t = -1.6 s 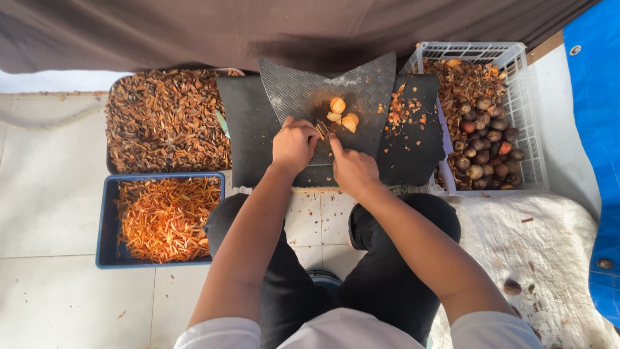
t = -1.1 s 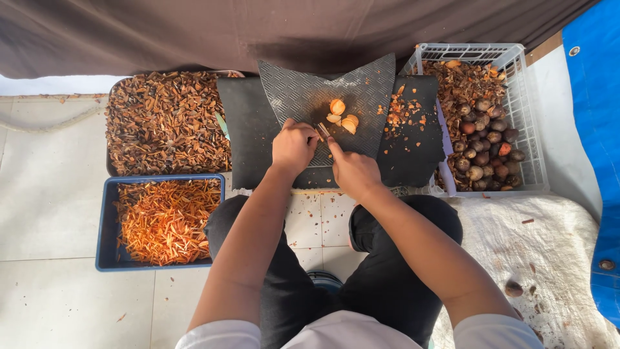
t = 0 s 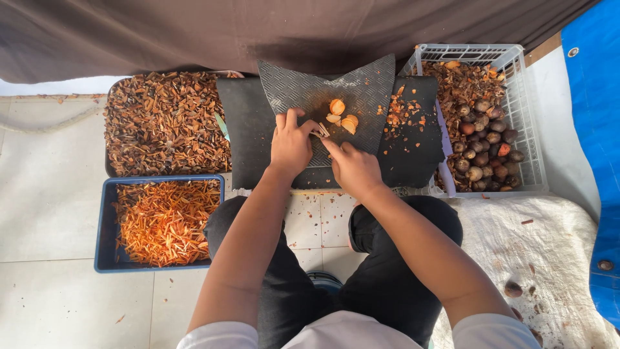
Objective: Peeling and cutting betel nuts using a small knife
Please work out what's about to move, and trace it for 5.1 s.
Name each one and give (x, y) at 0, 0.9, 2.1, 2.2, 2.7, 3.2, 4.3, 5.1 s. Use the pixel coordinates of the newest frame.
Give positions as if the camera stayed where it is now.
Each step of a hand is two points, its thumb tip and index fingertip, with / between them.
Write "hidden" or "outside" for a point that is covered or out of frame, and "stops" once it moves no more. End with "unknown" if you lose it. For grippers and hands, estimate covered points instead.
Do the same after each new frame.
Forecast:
small knife with green handle: (325, 140) (324, 141) (336, 140) stops
peeled betel nut piece: (319, 132) (315, 136) (317, 137) (318, 136) (316, 137) (241, 135) hidden hidden
left hand: (306, 138)/(312, 132) (308, 141)/(305, 126) (311, 139)/(311, 136) (310, 139)/(310, 136) (309, 140)/(307, 136) (239, 139)/(240, 138) (316, 153)/(317, 142) (312, 144)/(316, 142)
right hand: (336, 157)/(323, 139) (337, 160)/(327, 144) (342, 152)/(335, 137) (343, 152)/(336, 137) (344, 152)/(336, 137) (343, 153)/(337, 140) (345, 150)/(343, 141) (346, 151)/(343, 141)

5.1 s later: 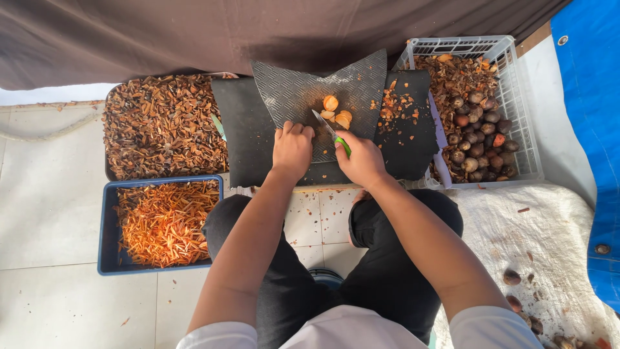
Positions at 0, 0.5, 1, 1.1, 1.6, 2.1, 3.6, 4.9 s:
small knife with green handle: (333, 135) (335, 135) (307, 162) (320, 144) (345, 122) (360, 121) (328, 144) (328, 144)
peeled betel nut piece: (327, 114) (327, 114) (327, 114) (327, 114) (327, 114) (327, 114) (309, 132) (309, 132)
left hand: (306, 140)/(310, 138) (251, 129)/(259, 118) (145, 218)/(134, 214) (144, 214)/(132, 208) (250, 124)/(250, 111) (324, 123)/(321, 112) (306, 138)/(307, 136) (306, 142)/(306, 135)
right hand: (339, 146)/(336, 136) (339, 147)/(336, 133) (322, 174)/(307, 162) (331, 162)/(319, 146) (349, 139)/(346, 122) (360, 136)/(362, 124) (334, 158)/(328, 141) (336, 157)/(329, 140)

